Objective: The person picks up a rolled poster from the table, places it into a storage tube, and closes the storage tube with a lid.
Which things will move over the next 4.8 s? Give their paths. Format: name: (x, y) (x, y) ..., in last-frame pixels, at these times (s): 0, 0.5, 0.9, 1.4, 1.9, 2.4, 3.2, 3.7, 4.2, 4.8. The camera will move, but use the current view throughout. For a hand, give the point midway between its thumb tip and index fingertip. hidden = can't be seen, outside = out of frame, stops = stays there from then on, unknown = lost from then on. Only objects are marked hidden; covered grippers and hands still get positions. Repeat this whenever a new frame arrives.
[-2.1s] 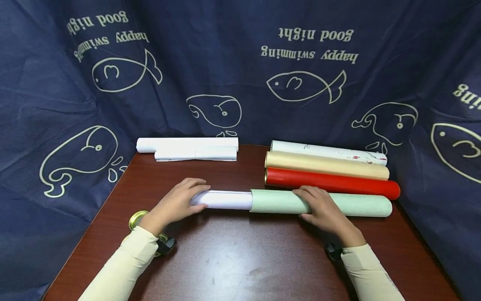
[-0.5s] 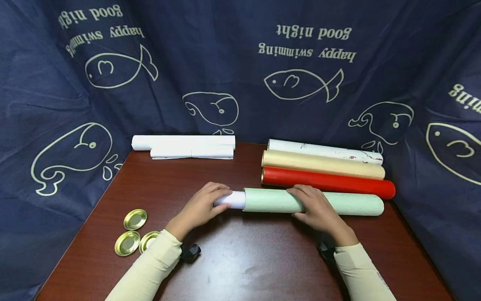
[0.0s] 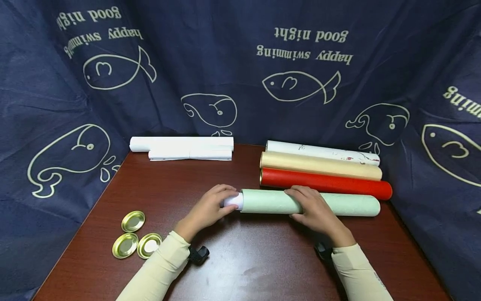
gold metal lid: (150, 245) (150, 245) (150, 245) (150, 245) (150, 245) (150, 245) (153, 239) (153, 244) (165, 232) (213, 209)
left hand: (242, 201) (246, 203) (240, 201) (249, 205) (235, 203) (197, 213) (172, 240) (168, 246) (180, 231) (224, 209)

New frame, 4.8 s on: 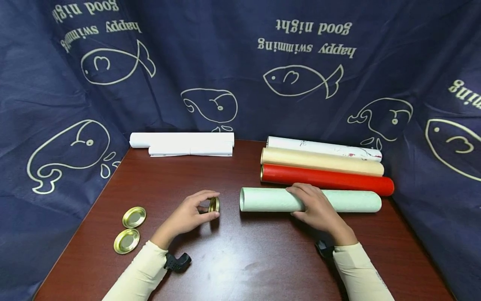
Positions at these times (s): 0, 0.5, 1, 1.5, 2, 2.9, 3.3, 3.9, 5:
mint green storage tube: (311, 201) (312, 202) (314, 202) (313, 202) (321, 200) (330, 190) stops
gold metal lid: (214, 206) (241, 201) (242, 201) (244, 204) (253, 199) (262, 184) stops
left hand: (224, 205) (248, 199) (248, 197) (250, 201) (248, 196) (227, 195) (216, 191) (201, 180) (196, 153)
right hand: (294, 202) (294, 204) (295, 203) (295, 205) (304, 203) (311, 190) (314, 187) (324, 178) (316, 156)

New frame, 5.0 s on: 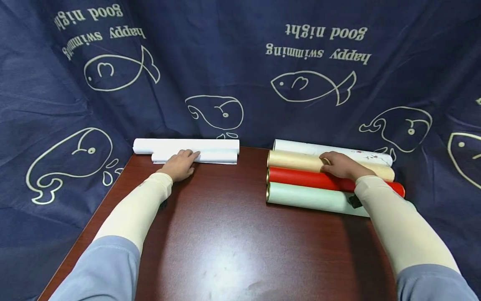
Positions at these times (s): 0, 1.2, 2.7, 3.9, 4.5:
thin rolled white poster: (195, 157) (195, 174) (183, 177) (190, 189) (195, 197)
cream storage tube: (331, 166) (329, 168) (326, 160) (352, 217) (344, 217)
left hand: (200, 160) (202, 173) (188, 177) (195, 189) (200, 196)
right hand: (325, 165) (319, 165) (313, 159) (330, 211) (325, 212)

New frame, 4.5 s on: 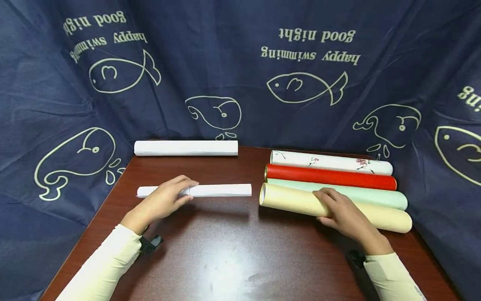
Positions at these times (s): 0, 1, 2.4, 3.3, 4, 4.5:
thin rolled white poster: (195, 191) (200, 195) (225, 201) (245, 202) (250, 205) (237, 208)
cream storage tube: (335, 207) (330, 204) (327, 205) stops
left hand: (200, 192) (206, 196) (232, 201) (250, 202) (257, 201) (230, 207)

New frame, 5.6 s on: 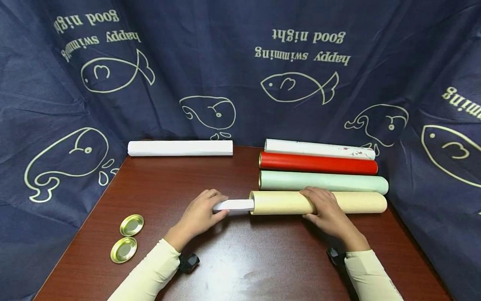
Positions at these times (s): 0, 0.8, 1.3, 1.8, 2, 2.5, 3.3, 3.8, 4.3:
thin rolled white poster: (236, 205) (244, 206) (249, 206) (252, 206) hidden hidden hidden hidden hidden
gold metal lid: (132, 225) (132, 225) (132, 225) (132, 225) (132, 225) (131, 224) (130, 223) (147, 210) (202, 200)
left hand: (232, 206) (248, 208) (250, 208) (253, 207) (235, 207) (171, 210) (143, 221) (162, 208) (211, 199)

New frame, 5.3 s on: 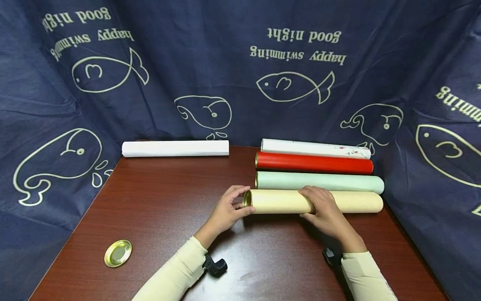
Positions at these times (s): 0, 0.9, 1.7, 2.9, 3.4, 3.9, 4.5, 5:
cream storage tube: (316, 201) (314, 203) (315, 204) (324, 191) stops
gold metal lid: (247, 201) (247, 202) (248, 204) (258, 185) stops
left hand: (257, 199) (254, 200) (255, 201) (215, 214) (200, 212) (176, 203) (182, 167) (192, 149)
right hand: (304, 205) (303, 207) (304, 207) (309, 190) (317, 190) (332, 187) (321, 163) (310, 148)

